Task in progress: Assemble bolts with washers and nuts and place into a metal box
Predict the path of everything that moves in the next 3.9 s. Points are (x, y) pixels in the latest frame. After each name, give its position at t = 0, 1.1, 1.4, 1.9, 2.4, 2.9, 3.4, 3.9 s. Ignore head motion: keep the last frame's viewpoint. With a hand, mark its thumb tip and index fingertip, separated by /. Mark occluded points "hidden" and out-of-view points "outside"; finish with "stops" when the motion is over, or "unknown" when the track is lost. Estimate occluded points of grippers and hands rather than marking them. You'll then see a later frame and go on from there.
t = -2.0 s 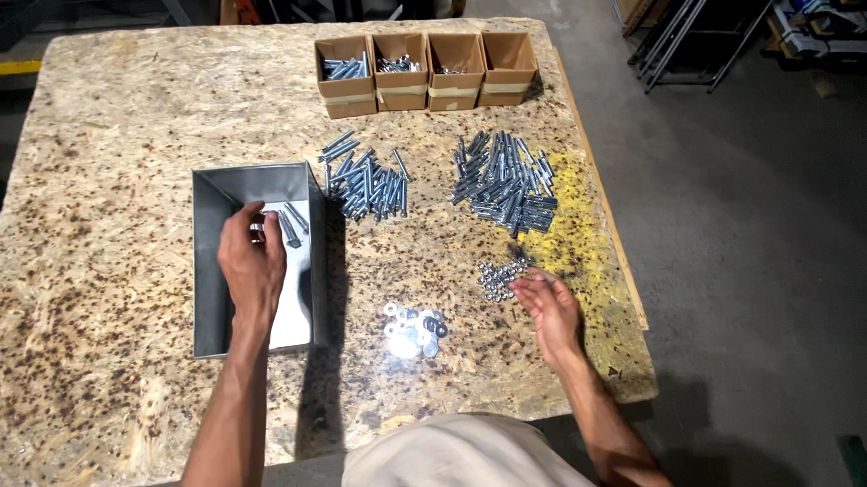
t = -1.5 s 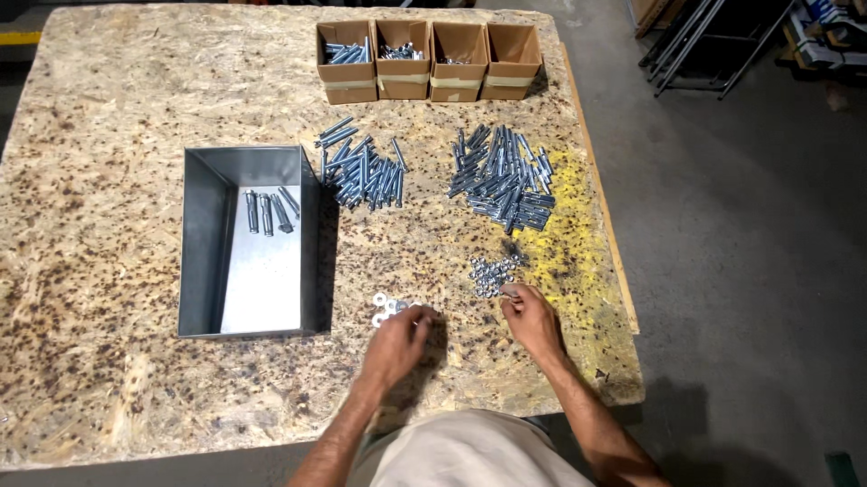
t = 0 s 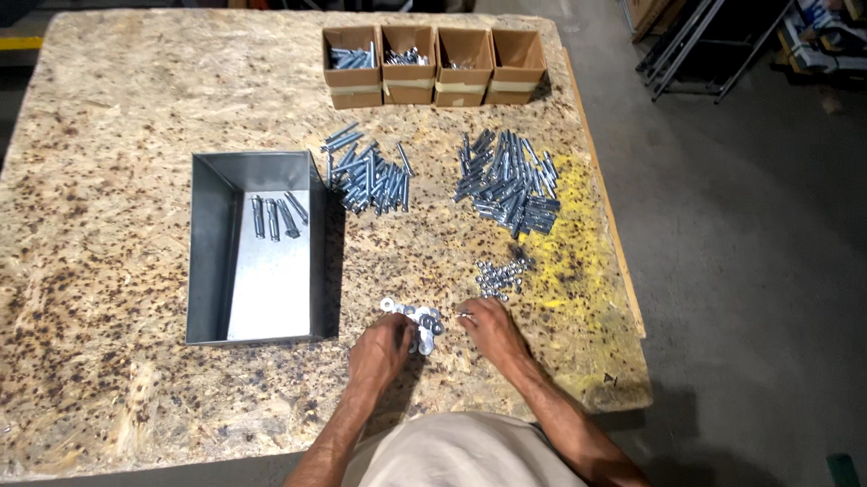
flat steel washer: (408, 321) (423, 275) (419, 276) (419, 276) (419, 276) hidden hidden hidden
small hex nut: (463, 314) (442, 280) (436, 271) (436, 271) (436, 271) (436, 271) (436, 271) hidden
slotted metal sleeve: hidden hidden (531, 226) (526, 225) (509, 256) (506, 260) (512, 256) (513, 242)
threaded steel bolt: hidden hidden hidden hidden hidden (405, 186) (411, 185) (441, 245)
left hand: (411, 329)/(414, 328) (423, 280)/(413, 278) (429, 325)/(433, 333) (430, 316)/(425, 323) (414, 286)/(415, 289) (398, 217)/(400, 211) (405, 206)/(407, 214) (422, 257)/(423, 261)
right hand: (463, 322)/(461, 311) (506, 288)/(497, 278) (517, 232)/(528, 224) (515, 237)/(533, 218) (509, 259)/(520, 234) (505, 259)/(514, 239) (505, 265)/(522, 234) (512, 251)/(528, 230)

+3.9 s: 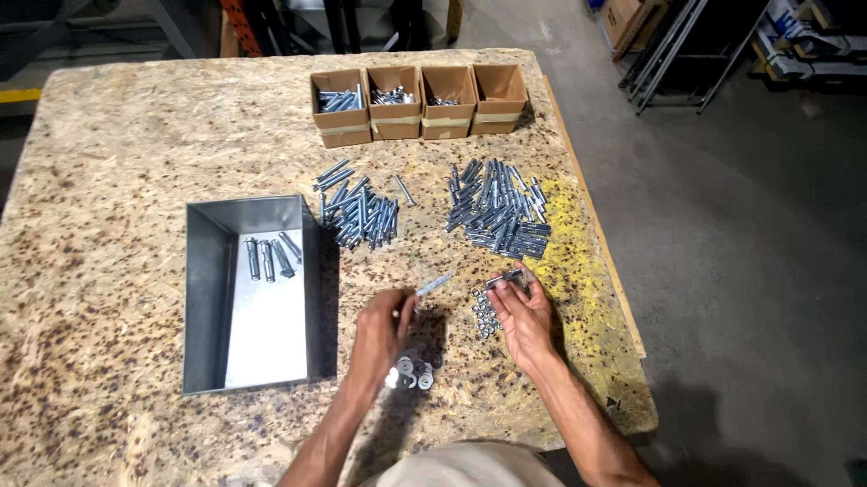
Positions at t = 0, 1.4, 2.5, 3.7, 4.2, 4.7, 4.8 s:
flat steel washer: hidden hidden hidden (462, 316) (482, 302) (481, 305) (474, 309)
small hex nut: hidden hidden hidden hidden (429, 298) (447, 291) (452, 294)
slotted metal sleeve: (504, 277) (460, 287) (469, 300) (452, 328) (475, 314) (475, 318) (468, 321)
threaded steel bolt: (432, 285) (440, 293) (469, 301) (452, 329) (475, 314) (475, 318) (468, 322)
left hand: (414, 299)/(415, 301) (447, 306)/(432, 286) (417, 311)/(419, 305) (448, 316)/(454, 313) (412, 310)/(420, 302) (442, 303)/(452, 289) (446, 304)/(458, 283)
right hand: (502, 287)/(518, 264) (453, 293)/(454, 276) (465, 308)/(465, 293) (454, 342)/(451, 323) (474, 329)/(470, 308) (472, 334)/(470, 317) (471, 335)/(468, 318)

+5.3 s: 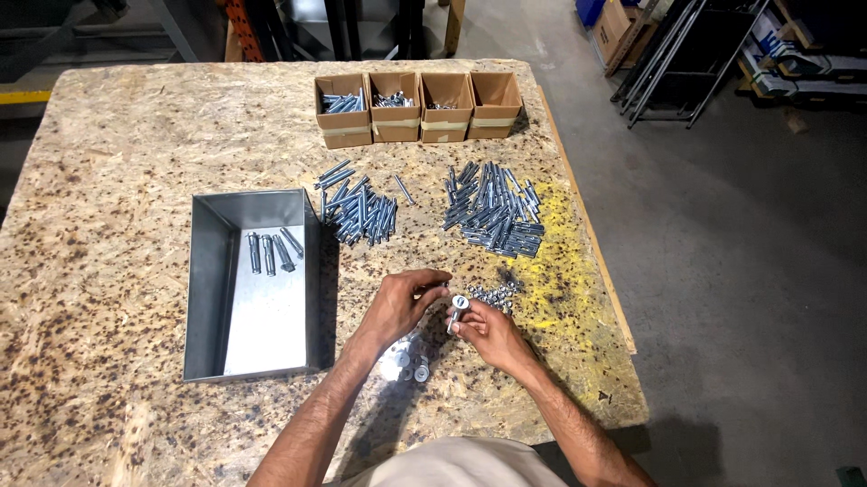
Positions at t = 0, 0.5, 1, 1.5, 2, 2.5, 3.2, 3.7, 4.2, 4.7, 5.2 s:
flat steel washer: (461, 303) (458, 304) (455, 307) (454, 305) hidden hidden (435, 283) (435, 306) (253, 256) (245, 262) (238, 268)
small hex nut: (446, 285) (455, 300) (455, 304) (454, 302) (454, 299) (453, 299) (432, 282) hidden hidden hidden hidden
slotted metal sleeve: (455, 317) (451, 318) (451, 319) (450, 317) (451, 319) (450, 317) (448, 290) (455, 303) (256, 239) (244, 249) (238, 253)
threaded steel bolt: (455, 317) (451, 318) (451, 319) (450, 317) (451, 319) (450, 317) (448, 290) (455, 303) (256, 239) (244, 249) (238, 253)
left hand: (445, 293)/(449, 283) (460, 311)/(464, 296) (453, 308)/(467, 300) (454, 310)/(468, 298) (455, 301)/(454, 292) (453, 306)/(449, 304) (433, 283)/(433, 281) (427, 311)/(429, 306) (255, 253)/(250, 251) (242, 263)/(241, 271) (255, 271)/(263, 243)
right hand: (464, 327)/(459, 314) (460, 331)/(455, 316) (461, 329)/(457, 321) (461, 330)/(458, 321) (466, 332)/(455, 315) (462, 330)/(454, 319) (470, 298)/(462, 292) (461, 313)/(455, 298) (465, 320)/(462, 289) (488, 327)/(481, 309) (575, 293)/(567, 281)

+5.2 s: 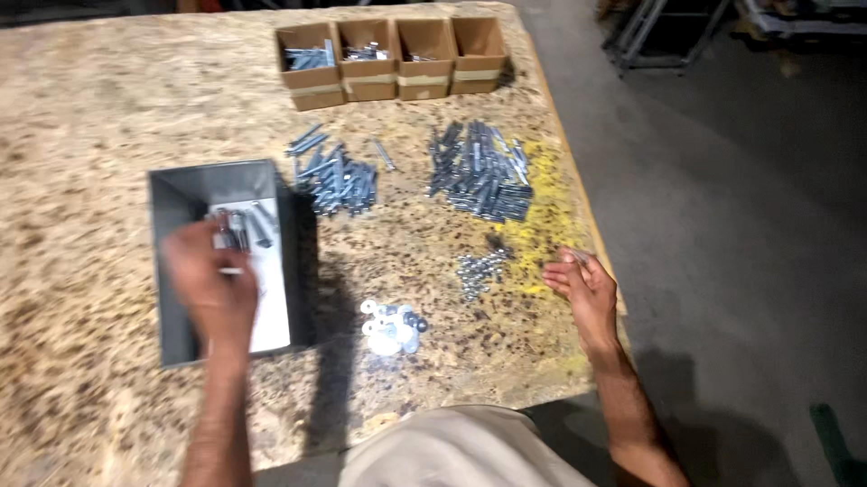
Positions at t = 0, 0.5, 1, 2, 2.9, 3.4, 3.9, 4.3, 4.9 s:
threaded steel bolt: hidden hidden hidden (446, 289) (522, 289) (519, 286) (476, 277) (471, 277) (489, 259)
slotted metal sleeve: hidden hidden hidden hidden hidden (469, 198) (390, 249) (385, 273) (397, 270)
left hand: (224, 253)/(230, 222) (376, 226)/(377, 212) (368, 206)/(359, 191) (421, 306)/(424, 305) (468, 210)/(468, 206) (481, 198)/(478, 214) (406, 263)/(396, 259) (381, 277)/(389, 279) (404, 278)/(391, 259)
right hand: (567, 260)/(558, 248) (480, 299)/(469, 285) (488, 301)/(479, 292) (473, 292)/(474, 271) (538, 300)/(532, 292) (533, 298)/(526, 291) (490, 295)/(478, 286) (489, 291)/(484, 276) (515, 275)/(505, 258)

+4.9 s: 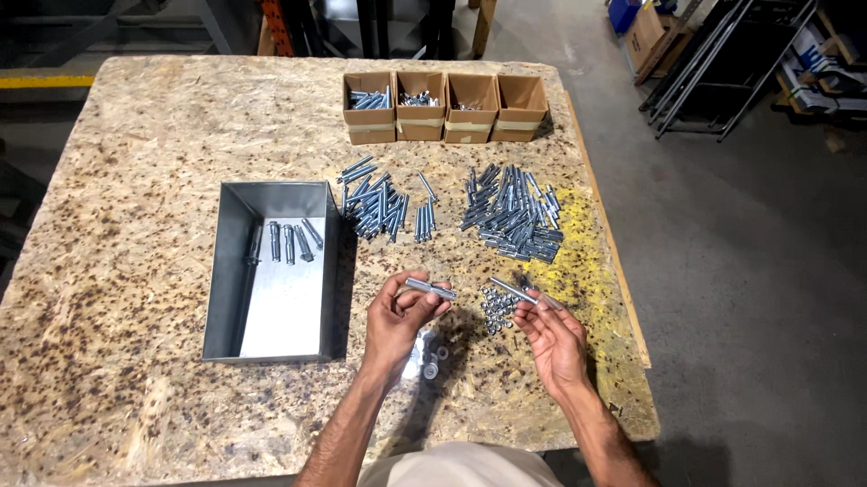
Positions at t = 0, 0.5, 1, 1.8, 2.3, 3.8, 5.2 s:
threaded steel bolt: (515, 291) (512, 298) (510, 296) (494, 297) (472, 304) (500, 299) (541, 305)
slotted metal sleeve: (429, 288) (433, 285) (434, 285) (446, 285) (458, 298) (500, 299) (540, 306)
left hand: (436, 296)/(425, 278) (429, 290)/(422, 275) (430, 288)/(424, 276) (445, 289)/(437, 273) (465, 308)/(457, 290) (439, 350)/(445, 345) (470, 295)/(479, 294)
right hand: (539, 308)/(531, 292) (549, 302)/(531, 293) (548, 298)/(528, 292) (532, 298)/(512, 291) (498, 304)/(480, 291) (515, 319)/(509, 317) (548, 331)/(549, 329)

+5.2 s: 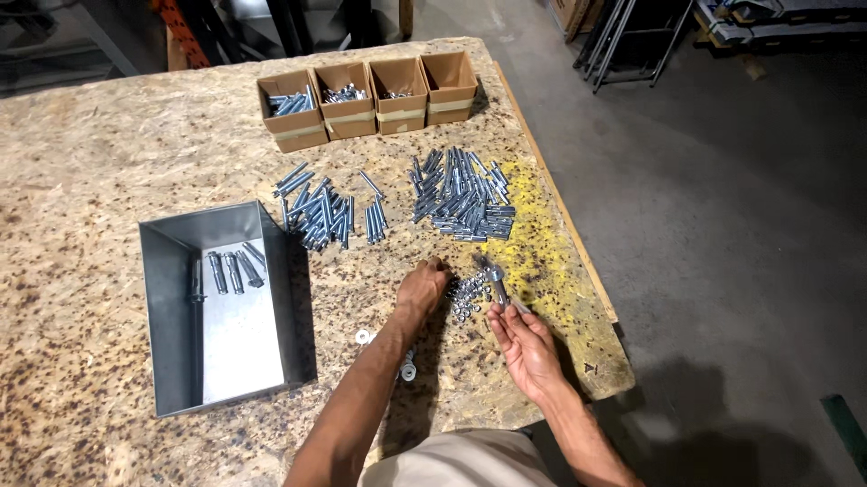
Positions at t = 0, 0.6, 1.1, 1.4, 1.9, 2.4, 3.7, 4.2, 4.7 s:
threaded steel bolt: (499, 287) (441, 303) (431, 303) (431, 305) (433, 304) (430, 305) (425, 310) stops
slotted metal sleeve: (499, 288) (441, 303) (431, 303) (431, 305) (433, 304) (430, 305) (425, 310) stops
flat steel washer: (494, 275) (428, 295) (416, 297) (414, 300) (416, 300) (413, 301) (405, 308) (396, 302) (403, 304)
small hex nut: hidden (421, 294) (409, 297) (408, 300) (410, 300) (408, 301) (400, 307) (391, 302) (398, 304)
left hand: (433, 287)/(442, 284) (421, 301)/(421, 286) (406, 306)/(409, 289) (406, 303)/(409, 292) (411, 307)/(414, 296) (402, 311)/(412, 307) (397, 307)/(400, 300) (393, 307)/(398, 298) (393, 310)/(400, 305)
right hand: (510, 312)/(511, 309) (461, 316)/(456, 305) (452, 314)/(447, 300) (453, 315)/(448, 300) (456, 317)/(451, 301) (456, 314)/(452, 299) (450, 322)/(448, 306) (434, 337)/(438, 297) (448, 312)/(439, 333)

